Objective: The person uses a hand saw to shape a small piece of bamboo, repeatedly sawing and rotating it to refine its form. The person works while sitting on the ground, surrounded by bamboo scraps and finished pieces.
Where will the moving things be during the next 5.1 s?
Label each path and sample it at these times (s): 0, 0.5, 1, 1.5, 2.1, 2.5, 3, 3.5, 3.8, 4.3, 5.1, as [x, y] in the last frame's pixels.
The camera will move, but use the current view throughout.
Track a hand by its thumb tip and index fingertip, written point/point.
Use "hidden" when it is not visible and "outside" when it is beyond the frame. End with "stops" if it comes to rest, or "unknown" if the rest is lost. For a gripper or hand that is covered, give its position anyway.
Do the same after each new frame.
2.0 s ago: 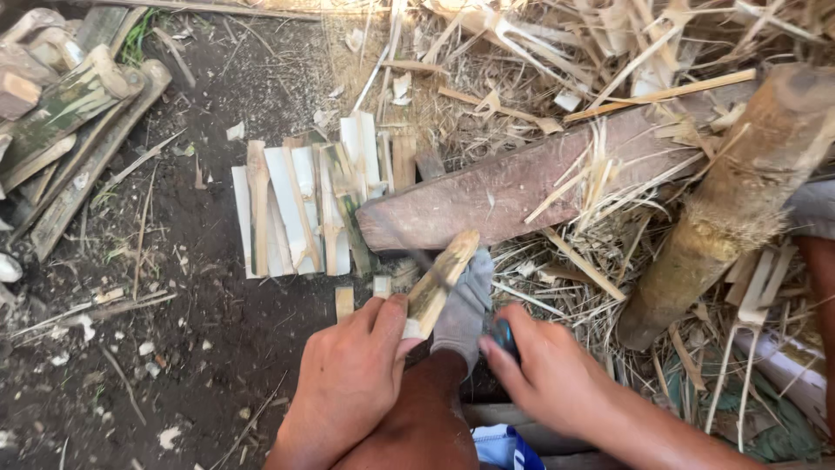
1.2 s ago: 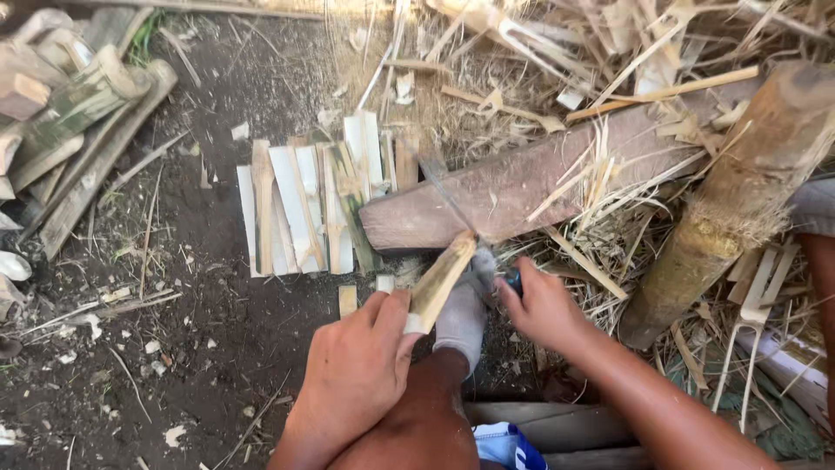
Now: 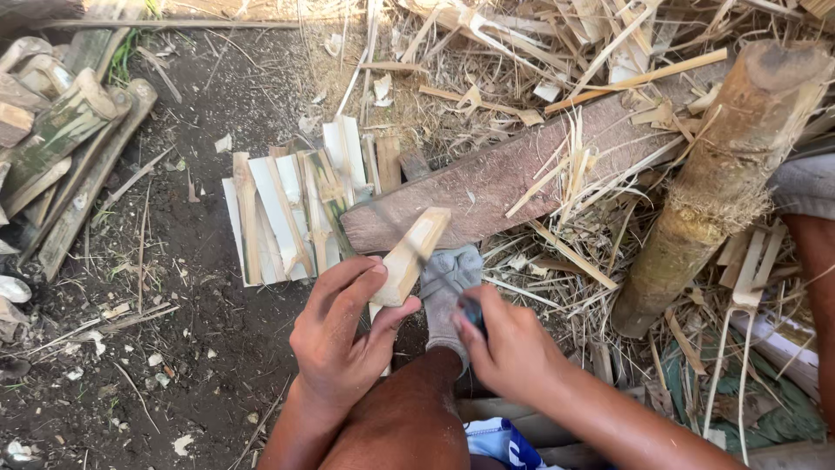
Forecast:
long knife with blue and black handle: [424, 261] [414, 276] [451, 214] [416, 257] [454, 234] [409, 235] [446, 224] [455, 221] [497, 215] [473, 201] [413, 257]
pale whittled bamboo piece: [410, 257] [417, 259] [413, 266] [408, 258] [400, 252] [400, 255] [399, 265] [391, 264] [394, 273] [393, 240] [416, 267]
left hand: [417, 302]/[382, 273] [421, 314]/[394, 289] [415, 312]/[390, 279] [409, 293]/[378, 267] [410, 273]/[373, 259] [419, 283]/[374, 267] [416, 280]/[377, 265] [336, 240]/[393, 241] [407, 246]/[423, 249] [401, 254]/[382, 215] [427, 303]/[385, 272]
right hand: [465, 327]/[473, 306] [461, 329]/[467, 303] [483, 291]/[503, 285] [465, 319]/[474, 302] [475, 301]/[488, 291] [455, 323]/[464, 308] [471, 298]/[485, 291] [480, 291]/[494, 289] [509, 270]/[517, 273] [497, 292]/[509, 267] [464, 317]/[474, 291]

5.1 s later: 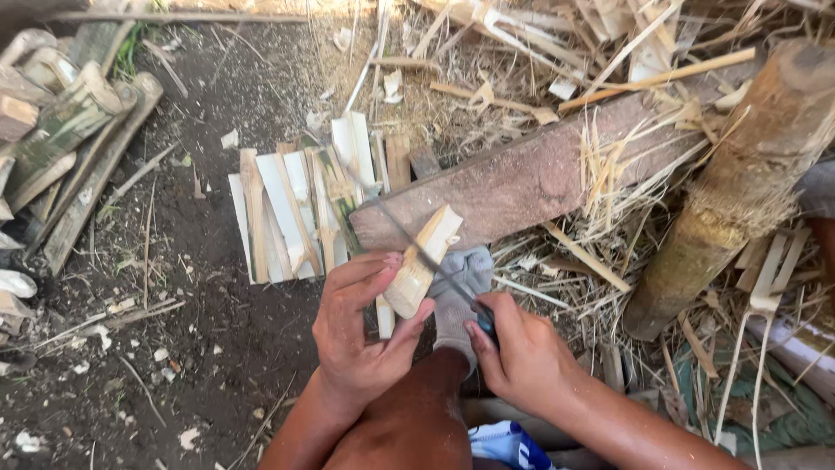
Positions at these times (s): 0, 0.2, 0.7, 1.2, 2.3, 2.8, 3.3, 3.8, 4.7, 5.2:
long knife with blue and black handle: [417, 248] [436, 214] [459, 219] [402, 243] [448, 226] [449, 288] [459, 242] [430, 262] [451, 236] [461, 237]
pale whittled bamboo piece: [423, 261] [421, 266] [431, 287] [440, 280] [455, 292] [458, 293] [466, 284] [470, 272] [469, 271] [443, 267]
left hand: [433, 298]/[390, 266] [433, 297]/[393, 266] [440, 320]/[406, 283] [451, 336]/[422, 301] [461, 358]/[467, 325] [456, 362]/[475, 341] [457, 362]/[495, 340] [474, 385]/[510, 350] [470, 372]/[501, 340] [456, 331]/[428, 291]
right hand: [469, 310]/[480, 284] [478, 300]/[494, 284] [490, 289]/[508, 287] [469, 317]/[478, 289] [484, 300]/[498, 292] [489, 334]/[491, 316] [494, 301]/[513, 295] [512, 317]/[516, 300] [499, 293]/[513, 285] [500, 295]/[506, 270]

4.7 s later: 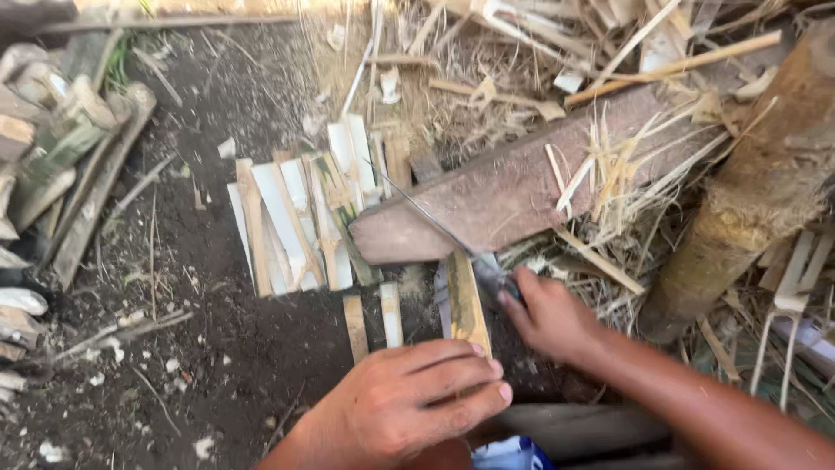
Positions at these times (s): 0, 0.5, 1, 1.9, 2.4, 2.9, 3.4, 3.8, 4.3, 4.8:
long knife with blue and black handle: [459, 245] [470, 246] [422, 255] [462, 243] [448, 282] [472, 217] [455, 225] [457, 244] [474, 260] [573, 228]
pale whittled bamboo piece: [467, 313] [439, 318] [430, 313] [387, 357] [370, 358] [216, 436] [295, 321] [341, 334] [349, 359] [349, 359]
green-skinned bamboo piece: [344, 219] [344, 219] [344, 219] [344, 219] [344, 219] [344, 219] [344, 219] [344, 219] [333, 219] [239, 340]
left hand: [469, 420]/[503, 389] [456, 370]/[424, 332] [460, 370]/[427, 336] [466, 354]/[416, 318] [446, 339]/[394, 325] [407, 297]/[366, 298] [383, 301]/[369, 290] [383, 334]/[369, 318] [376, 267]/[370, 232] [303, 283]/[271, 266]
right hand: [510, 307]/[525, 298] [512, 308]/[518, 280] [490, 346]/[491, 314] [503, 321]/[510, 302] [483, 341]/[484, 309] [492, 292]/[498, 279] [485, 308]/[490, 298] [483, 308]/[484, 302] [509, 351]/[511, 312] [577, 325]/[595, 291]

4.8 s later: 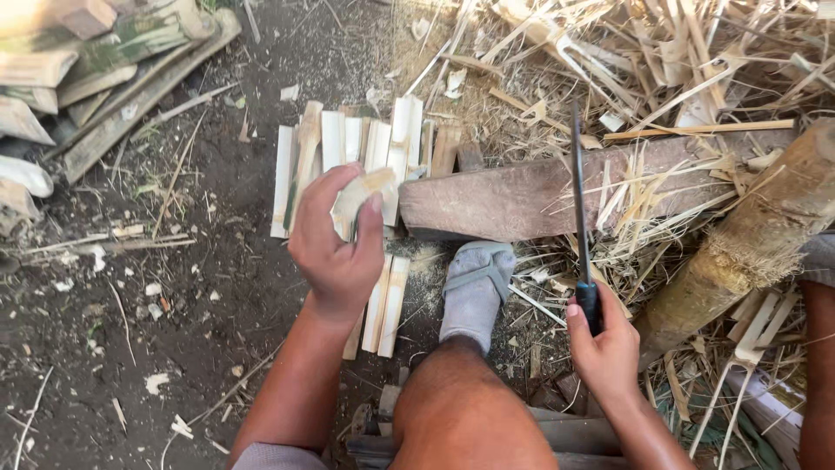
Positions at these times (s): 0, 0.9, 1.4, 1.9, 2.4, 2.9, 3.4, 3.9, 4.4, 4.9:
long knife with blue and black handle: [581, 222] [529, 193] [529, 192] [525, 184] [522, 144] [527, 205] [484, 184] [512, 176] [583, 139] [536, 150]
green-skinned bamboo piece: [361, 198] [489, 250] [496, 251] [504, 254] [518, 237] [524, 229] [533, 252] [537, 230] [524, 239] [539, 233]
left hand: [374, 199]/[354, 174] [518, 270]/[527, 236] [513, 267]/[530, 229] [520, 263]/[531, 228] [512, 243]/[516, 198] [489, 68]/[494, 15] [519, 263]/[503, 232] [508, 244]/[513, 192] [538, 247]/[538, 212] [548, 250]/[547, 223]
right hand: [573, 305]/[591, 279] [542, 338]/[569, 297] [550, 345]/[584, 303] [553, 347]/[583, 309] [557, 328]/[582, 301] [547, 300]/[572, 269] [501, 275]/[522, 263] [526, 261]/[528, 265] [579, 303]/[575, 274] [553, 306]/[568, 278]

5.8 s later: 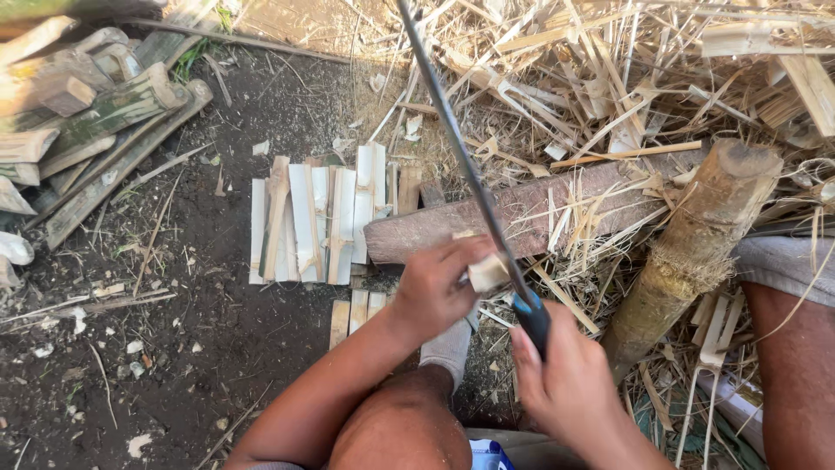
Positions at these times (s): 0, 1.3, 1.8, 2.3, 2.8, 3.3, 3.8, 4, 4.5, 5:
long knife with blue and black handle: [478, 189] [463, 250] [481, 220] [486, 230] [434, 213] [451, 250] [440, 224] [452, 214] [466, 230] [470, 225]
green-skinned bamboo piece: [483, 266] [461, 253] [458, 253] [456, 249] [460, 249] [457, 251] [457, 247] [457, 255] [479, 263] [493, 266]
left hand: [491, 280]/[497, 252] [480, 279]/[449, 260] [464, 268]/[437, 254] [463, 294]/[439, 247] [465, 291]/[440, 251] [464, 289]/[438, 246] [463, 282]/[438, 248] [466, 278]/[439, 244] [486, 285]/[465, 250] [496, 288]/[479, 253]
right hand: [518, 343]/[533, 313] [487, 296]/[500, 271] [500, 287]/[516, 285] [510, 315]/[518, 289] [499, 350]/[504, 318] [485, 337]/[503, 314] [483, 316]/[498, 293] [490, 301]/[504, 300] [489, 295]/[502, 287] [495, 297]/[510, 298]

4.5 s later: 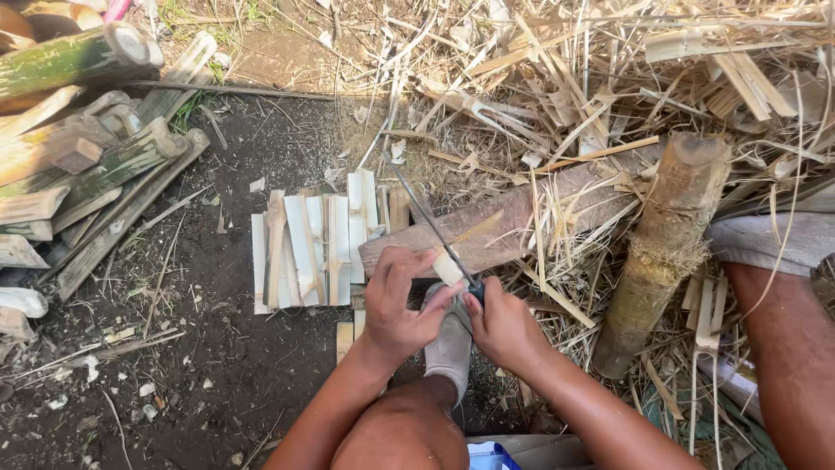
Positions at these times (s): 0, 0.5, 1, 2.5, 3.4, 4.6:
long knife with blue and black handle: [441, 239] [446, 234] [434, 231] [430, 303] [441, 282] [451, 262]
green-skinned bamboo piece: [446, 268] [460, 269] [449, 261] [414, 279] [415, 281] [428, 289]
left hand: [457, 288]/[430, 257] [466, 290]/[443, 258] [461, 291]/[434, 259] [403, 314]/[382, 302] [416, 309]/[390, 297] [431, 332]/[404, 317]
right hand: [467, 298]/[481, 289] [476, 300]/[492, 300] [476, 296]/[499, 291] [468, 346]/[469, 314] [467, 333]/[480, 322] [474, 330]/[487, 324]

